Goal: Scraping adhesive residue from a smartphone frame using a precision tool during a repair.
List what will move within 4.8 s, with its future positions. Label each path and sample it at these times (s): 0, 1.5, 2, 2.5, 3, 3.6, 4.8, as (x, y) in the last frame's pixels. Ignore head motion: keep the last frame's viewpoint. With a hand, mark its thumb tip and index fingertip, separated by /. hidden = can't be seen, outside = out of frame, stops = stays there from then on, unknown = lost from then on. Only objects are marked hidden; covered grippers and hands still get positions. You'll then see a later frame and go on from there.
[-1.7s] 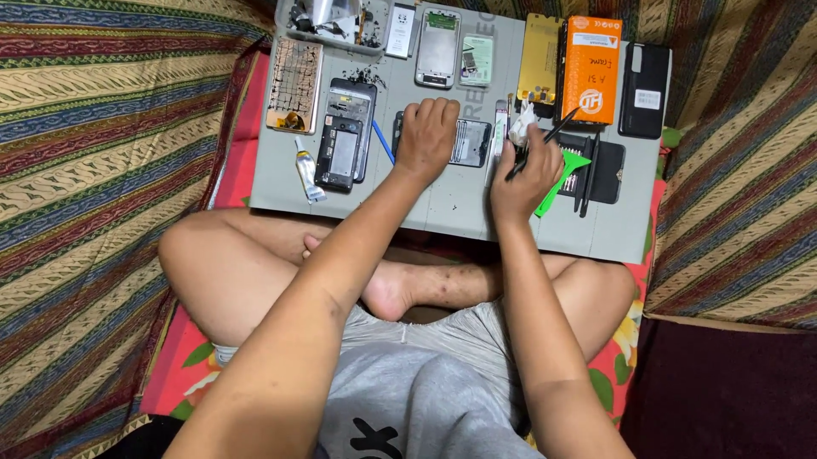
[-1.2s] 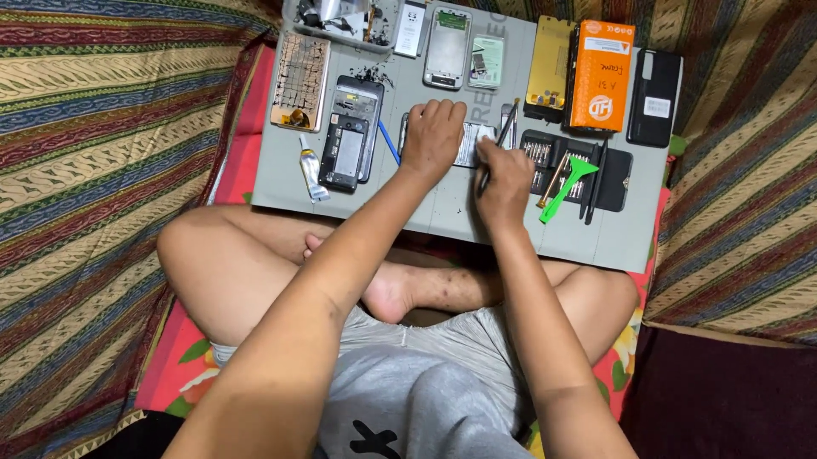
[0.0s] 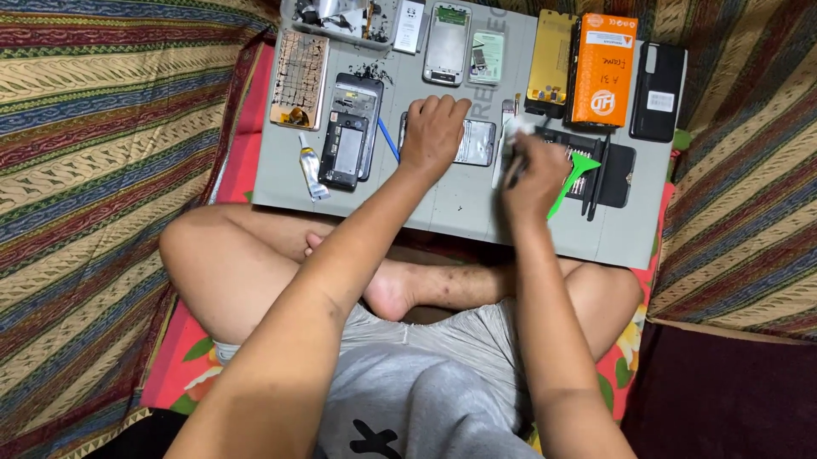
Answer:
black tweezers: (518, 168) (511, 152) (508, 150) (511, 151) (489, 115) (512, 136) (514, 146)
white tissue: (517, 129) (533, 125) stops
left hand: (459, 114)/(468, 104) (456, 120)/(466, 106) (450, 110)/(457, 92) (450, 115)/(458, 98) (452, 118)/(457, 106) (465, 130)/(469, 111) (456, 108)/(456, 105)
right hand: (517, 142)/(510, 141) (508, 142)/(502, 140) (503, 142)/(500, 140) (496, 150)/(498, 133) (467, 127)/(467, 114) (489, 132)/(487, 132) (506, 138)/(498, 129)

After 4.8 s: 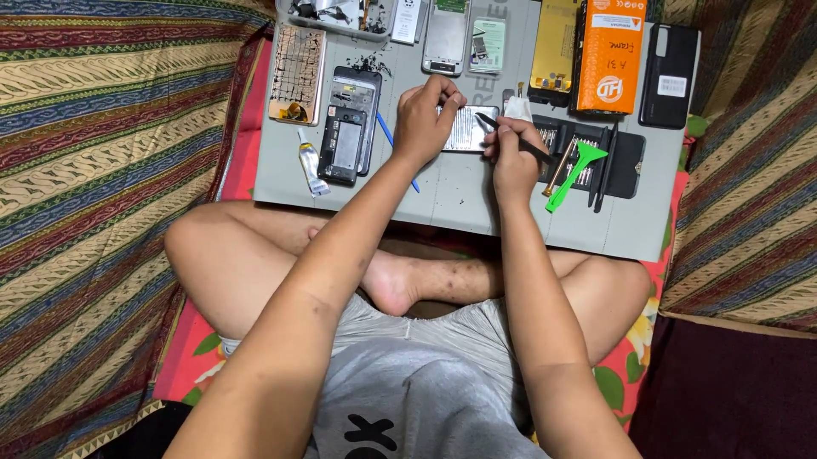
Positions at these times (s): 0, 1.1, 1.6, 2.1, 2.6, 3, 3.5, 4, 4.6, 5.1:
black tweezers: (514, 138) (513, 140) (510, 142) (509, 143) (509, 142) (509, 141) (511, 139) (509, 138) (510, 140) (507, 156)
left hand: (455, 100)/(454, 97) (450, 94)/(450, 92) (443, 91)/(445, 89) (440, 93)/(441, 89) (439, 91)/(439, 87) (461, 116)/(462, 114) (452, 128)/(452, 127) (453, 115)/(451, 118) (448, 101)/(453, 103) (454, 118)/(457, 121)

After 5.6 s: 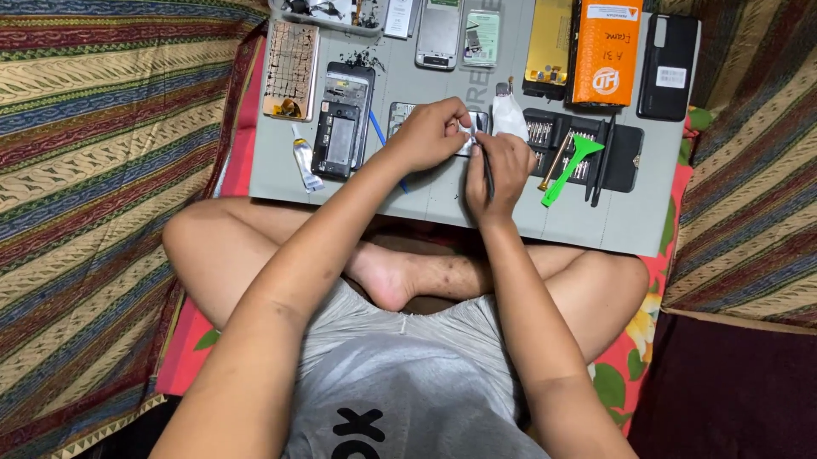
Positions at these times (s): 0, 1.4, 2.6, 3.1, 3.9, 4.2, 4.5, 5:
left hand: (459, 140)/(462, 130) (451, 139)/(448, 139) (444, 133)/(447, 133) (444, 126)/(446, 127) (446, 139)/(448, 137) (442, 145)/(446, 137) (424, 122)/(427, 127) (451, 130)/(453, 130)
right hand: (474, 144)/(475, 135) (477, 144)/(475, 139) (482, 146)/(479, 140) (480, 154)/(472, 150) stops

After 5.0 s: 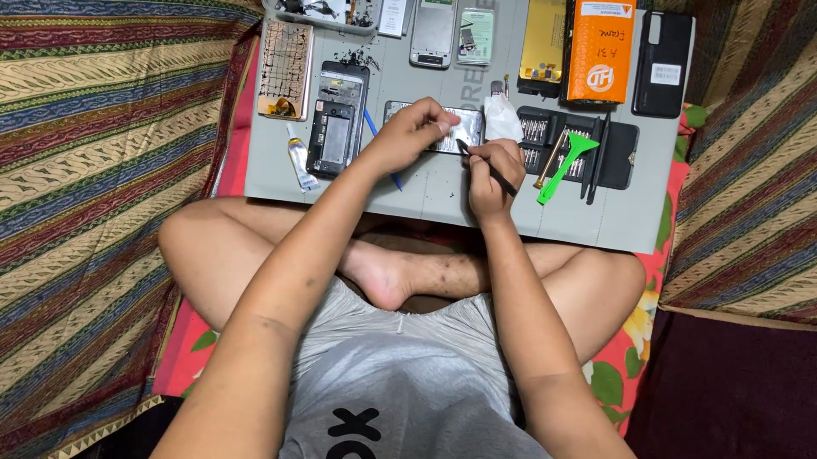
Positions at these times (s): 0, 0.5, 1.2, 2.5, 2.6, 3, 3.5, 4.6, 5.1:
left hand: (445, 128)/(448, 128) (438, 143)/(433, 136) (439, 155)/(434, 153) (448, 135)/(447, 137) (448, 138)/(448, 137) (455, 143)/(449, 142) (461, 147)/(457, 143) (458, 129)/(459, 130) (429, 149)/(421, 145)
right hand: (475, 155)/(467, 152) (476, 154)/(468, 151) (474, 154)/(467, 150) (480, 150)/(473, 145) (486, 150)/(478, 144) (486, 147)/(482, 141) (486, 147)/(482, 141) (487, 145)/(480, 141) (466, 151)/(461, 146)

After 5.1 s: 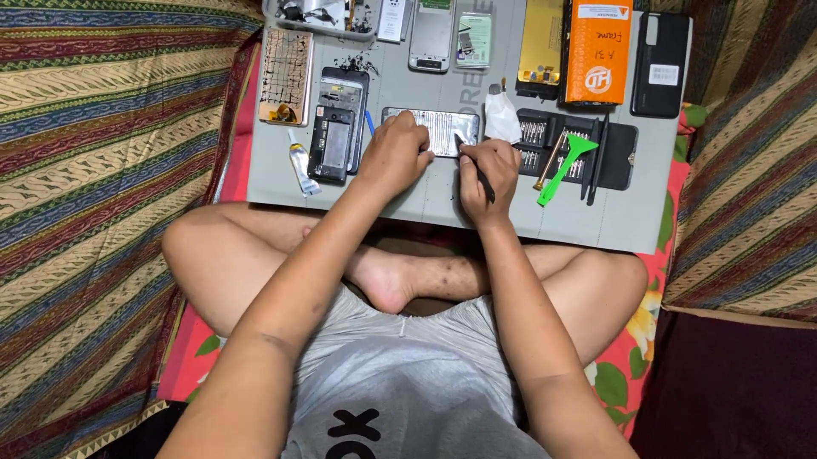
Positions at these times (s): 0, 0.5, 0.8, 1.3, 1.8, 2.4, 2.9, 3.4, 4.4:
black tweezers: (475, 167) (474, 168) (473, 168) (498, 138) (474, 142) (467, 133) (464, 135) (461, 131) (465, 145)
white tissue: (502, 117) (502, 117) (502, 117) (492, 115) (486, 111) (487, 103) (484, 103) (482, 100) hidden
left hand: (427, 154)/(418, 150) (411, 119)/(404, 121) (434, 121)/(427, 123) (434, 119)/(431, 123) (434, 117)/(434, 123) (434, 117)/(432, 122) (434, 118)/(434, 110) stops
right hand: (463, 156)/(458, 150) (465, 156)/(460, 151) (463, 156)/(457, 151) (475, 114)/(500, 97) (462, 137)/(461, 134) (465, 121)/(458, 125) (460, 127)/(457, 122) (460, 124)/(457, 117) (467, 142)/(461, 138)

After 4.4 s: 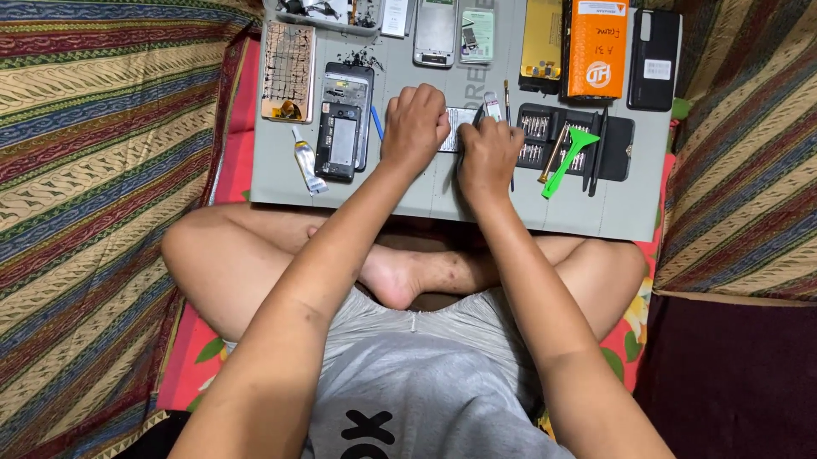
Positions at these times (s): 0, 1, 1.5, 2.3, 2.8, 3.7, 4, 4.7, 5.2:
black tweezers: (470, 138) (504, 103) (505, 149) (488, 144) stops
left hand: (440, 115)/(440, 106) (439, 113)/(439, 107) (439, 114)/(439, 105) (437, 113)/(439, 104) (437, 113)/(438, 105) (425, 85)/(426, 89) (435, 93)/(434, 97) (426, 138)/(429, 135) (448, 115)/(445, 114)
right hand: (471, 135)/(465, 131) (495, 99)/(504, 76) (489, 143)/(486, 136) (475, 136)/(475, 124) (477, 140)/(473, 134) (477, 135)/(472, 122) stops

